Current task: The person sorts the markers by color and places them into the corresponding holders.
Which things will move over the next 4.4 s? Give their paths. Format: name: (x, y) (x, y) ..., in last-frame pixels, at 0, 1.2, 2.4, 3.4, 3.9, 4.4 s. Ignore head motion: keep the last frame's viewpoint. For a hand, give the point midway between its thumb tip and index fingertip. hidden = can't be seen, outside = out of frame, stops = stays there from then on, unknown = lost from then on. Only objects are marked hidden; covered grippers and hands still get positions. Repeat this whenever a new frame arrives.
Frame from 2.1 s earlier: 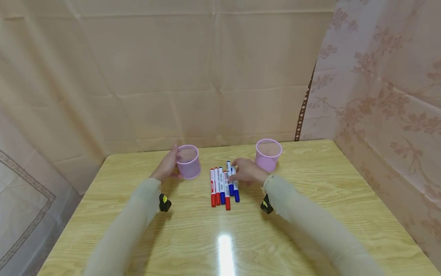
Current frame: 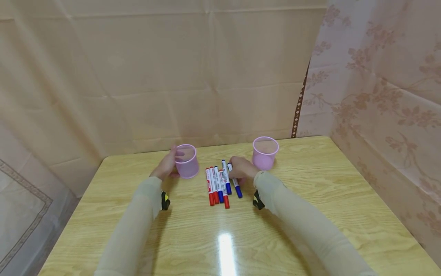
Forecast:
white marker with blue cap: (235, 181) (235, 178) (214, 168) (195, 159) (189, 155) (186, 148)
right hand: (232, 173) (230, 168) (209, 158) (193, 146) (189, 142) (187, 135)

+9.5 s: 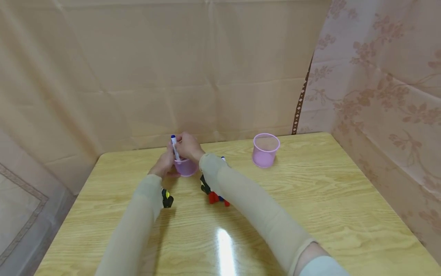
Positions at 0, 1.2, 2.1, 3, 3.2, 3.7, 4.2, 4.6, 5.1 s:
white marker with blue cap: hidden (225, 170) (226, 174) (230, 173) (230, 174) (232, 174) (229, 169) (221, 166) (205, 156)
right hand: (177, 143) (192, 135) (228, 168) (227, 169) (226, 168) (228, 169) (223, 164) (216, 161) (200, 148)

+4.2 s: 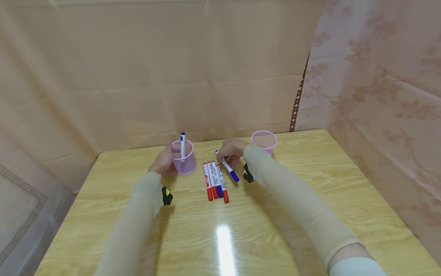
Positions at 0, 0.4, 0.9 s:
white marker with blue cap: (227, 166) (220, 163) (204, 153)
right hand: (222, 161) (214, 159) (199, 145)

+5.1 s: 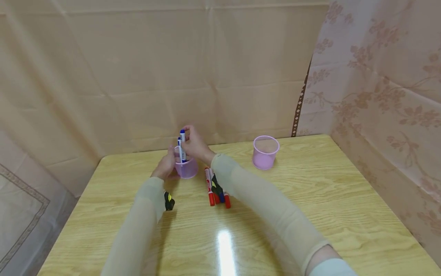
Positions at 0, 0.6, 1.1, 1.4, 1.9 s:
right hand: (183, 136) (181, 138) (181, 140) (179, 144) (176, 145)

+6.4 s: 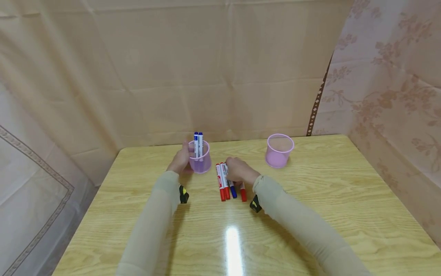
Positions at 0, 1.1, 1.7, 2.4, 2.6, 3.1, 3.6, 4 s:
white marker with blue cap: (230, 181) (230, 179) (230, 179) (230, 174) (226, 169) (213, 156) (201, 149) (199, 148)
right hand: (230, 172) (230, 172) (230, 172) (226, 166) (224, 159) (211, 142) (204, 135) (202, 134)

